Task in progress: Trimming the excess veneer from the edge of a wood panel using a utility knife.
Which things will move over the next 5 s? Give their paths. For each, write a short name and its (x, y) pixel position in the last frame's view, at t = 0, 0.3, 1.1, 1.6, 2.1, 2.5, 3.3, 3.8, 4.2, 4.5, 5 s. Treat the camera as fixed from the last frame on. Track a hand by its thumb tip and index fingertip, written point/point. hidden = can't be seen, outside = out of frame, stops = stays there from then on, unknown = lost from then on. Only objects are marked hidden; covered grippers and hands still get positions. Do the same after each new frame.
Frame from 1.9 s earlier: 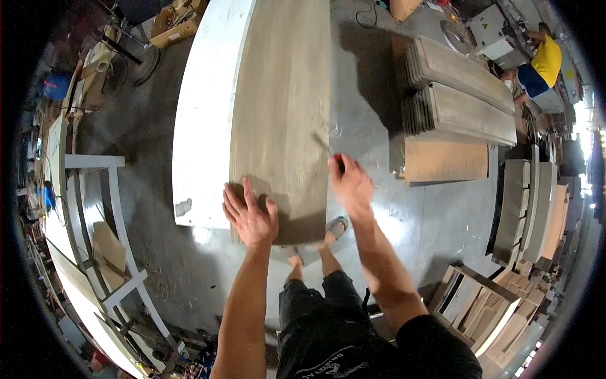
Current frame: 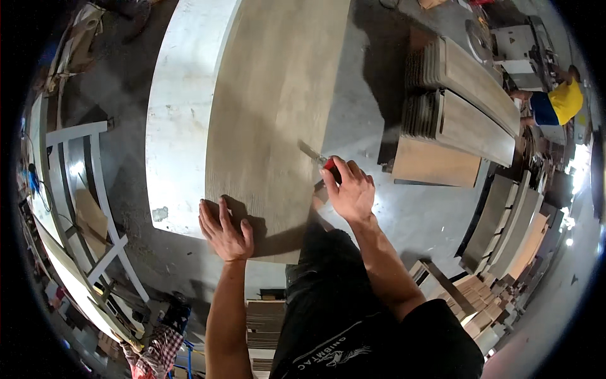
red and black utility knife: (329, 166) (340, 110) (357, 3) outside outside outside outside outside outside outside outside
long gray-brown veneered panel: (275, 109) (278, 103) (286, 54) (277, 38) (277, 22) outside outside outside outside outside outside
left hand: (243, 218)/(220, 197) (245, 217)/(221, 196) (244, 225)/(222, 205) (240, 239)/(218, 220) (238, 192)/(217, 170) outside outside outside outside outside outside
right hand: (327, 171)/(334, 164) (336, 113)/(343, 112) outside/(358, 8) outside outside outside outside outside outside outside outside

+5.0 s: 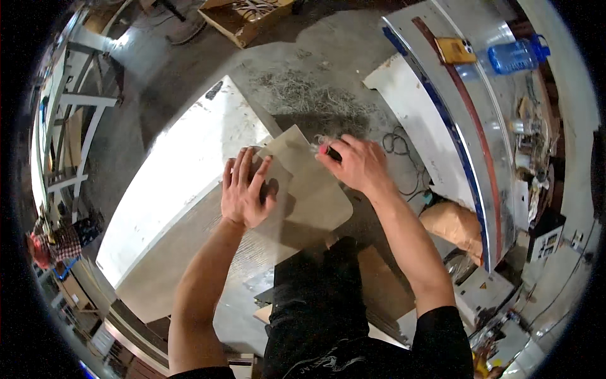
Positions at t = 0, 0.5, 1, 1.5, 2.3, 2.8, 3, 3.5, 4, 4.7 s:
red and black utility knife: (326, 150) (325, 143) (334, 162) (322, 145) (301, 111) (335, 108) (359, 153) (375, 186) (375, 217) (367, 220)
long gray-brown veneered panel: (232, 242) (219, 247) (204, 255) (199, 256) (205, 249) (239, 230) (241, 229) (242, 232) (249, 231) (247, 229)
left hand: (269, 190)/(268, 156) (263, 200)/(258, 165) (272, 184)/(271, 152) (272, 185)/(272, 153) (269, 194)/(265, 162) (263, 191)/(264, 159) (262, 191)/(263, 158) (260, 184)/(264, 155) (258, 180)/(262, 151) (256, 179)/(258, 150)
right hand: (323, 155)/(331, 141) (321, 143)/(320, 138) (327, 159)/(330, 156) (315, 149)/(325, 143) (304, 117)/(295, 104) (314, 141)/(299, 142) (341, 183)/(326, 186) (355, 200)/(340, 194) (360, 221)/(352, 211) (352, 214)/(347, 203)

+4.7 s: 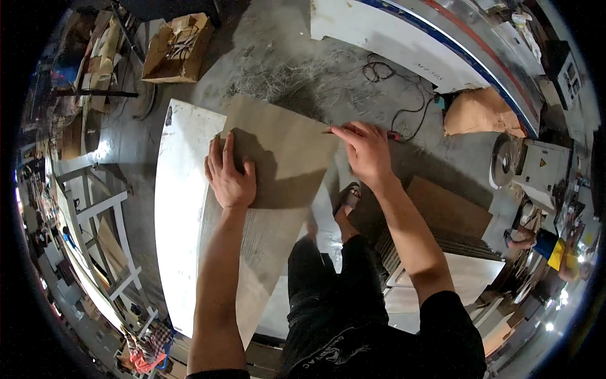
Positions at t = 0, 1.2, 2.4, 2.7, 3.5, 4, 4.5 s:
red and black utility knife: (369, 134) (297, 274) (259, 351) (258, 344) (281, 368) (305, 366) (327, 360)
long gray-brown veneered panel: (260, 208) (238, 266) (244, 266) (237, 288) (237, 313) (263, 328) (263, 328)
left hand: (244, 159)/(229, 133) (218, 311)/(205, 300) (213, 313)/(203, 305) (228, 336)/(221, 330) (243, 346)/(245, 343) (272, 352)/(278, 350) (284, 328)/(285, 321)
right hand: (351, 137)/(338, 129) (290, 269)/(282, 264) (249, 348)/(242, 345) (253, 342)/(249, 340) (283, 363)/(284, 359) (314, 365)/(311, 363) (317, 366)/(322, 356)

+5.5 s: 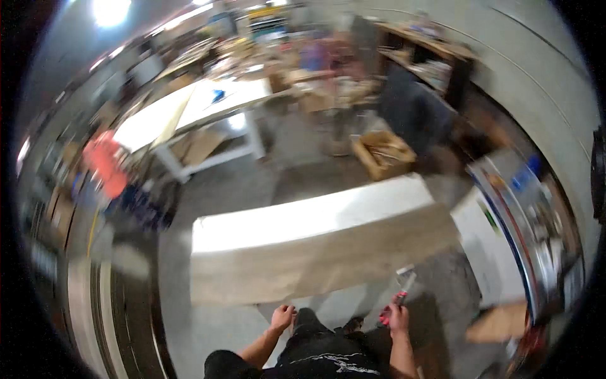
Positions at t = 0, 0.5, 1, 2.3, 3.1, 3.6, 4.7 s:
red and black utility knife: (397, 300) (407, 278) (397, 278) hidden (209, 290) (177, 297) (105, 244)
long gray-brown veneered panel: (327, 265) (327, 265) (321, 265) (351, 306) (97, 290) hidden (137, 332)
left hand: (293, 304)/(296, 307) (242, 304)/(240, 303) (287, 301)/(280, 284) (333, 326)/(326, 322) outside unknown
right hand: (393, 302)/(392, 296) (412, 262)/(407, 268) (401, 263)/(400, 267) (393, 284)/(384, 280) (200, 287)/(196, 282) (171, 293)/(174, 297) (103, 247)/(107, 246)

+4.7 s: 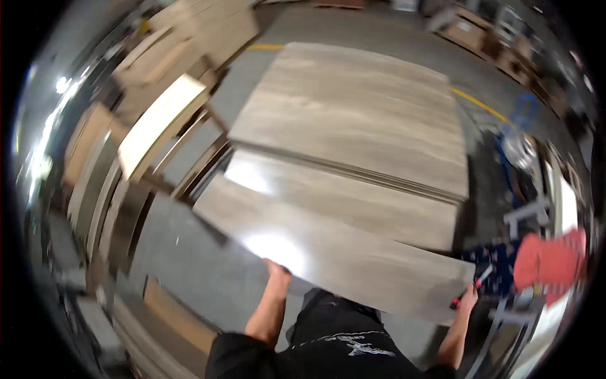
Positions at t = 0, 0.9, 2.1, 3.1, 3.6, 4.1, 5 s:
red and black utility knife: (472, 287) (469, 230) (390, 233) (365, 239) (412, 255) (451, 239) (435, 234)
long gray-brown veneered panel: (331, 254) (324, 221) (313, 215) (329, 197) (329, 197) (344, 221) (345, 213)
left hand: (265, 248)/(282, 241) (310, 225)/(308, 239) (299, 218)/(294, 226) (357, 329)/(355, 329) (280, 323)/(282, 323) (325, 276)/(321, 277) (328, 249)/(324, 252)
right hand: (470, 280)/(468, 279) (462, 226)/(465, 228) (381, 231)/(381, 236) (359, 247)/(362, 246) (409, 261)/(413, 259) (442, 240)/(445, 241) (429, 231)/(433, 229)

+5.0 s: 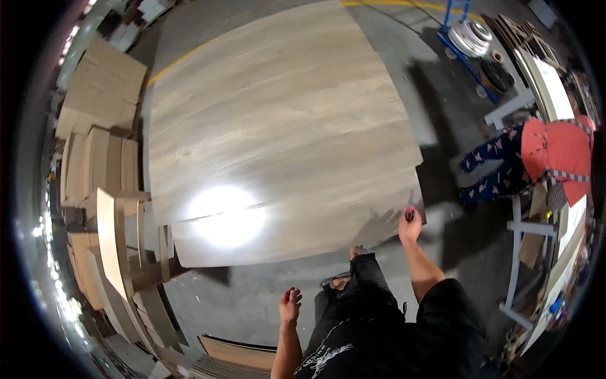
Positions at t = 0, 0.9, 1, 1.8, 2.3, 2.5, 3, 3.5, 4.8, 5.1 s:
red and black utility knife: (409, 213) (257, 341) (252, 345) outside outside outside outside outside outside outside
long gray-brown veneered panel: (303, 226) (222, 289) (222, 289) (222, 289) (222, 289) (222, 289) (222, 289) (222, 289) hidden hidden
left hand: (292, 290)/(293, 287) (262, 352)/(263, 345) (262, 359)/(262, 354) outside outside outside outside outside outside outside
right hand: (400, 213)/(406, 207) (258, 345)/(253, 340) (255, 350)/(251, 346) outside outside outside outside outside outside outside

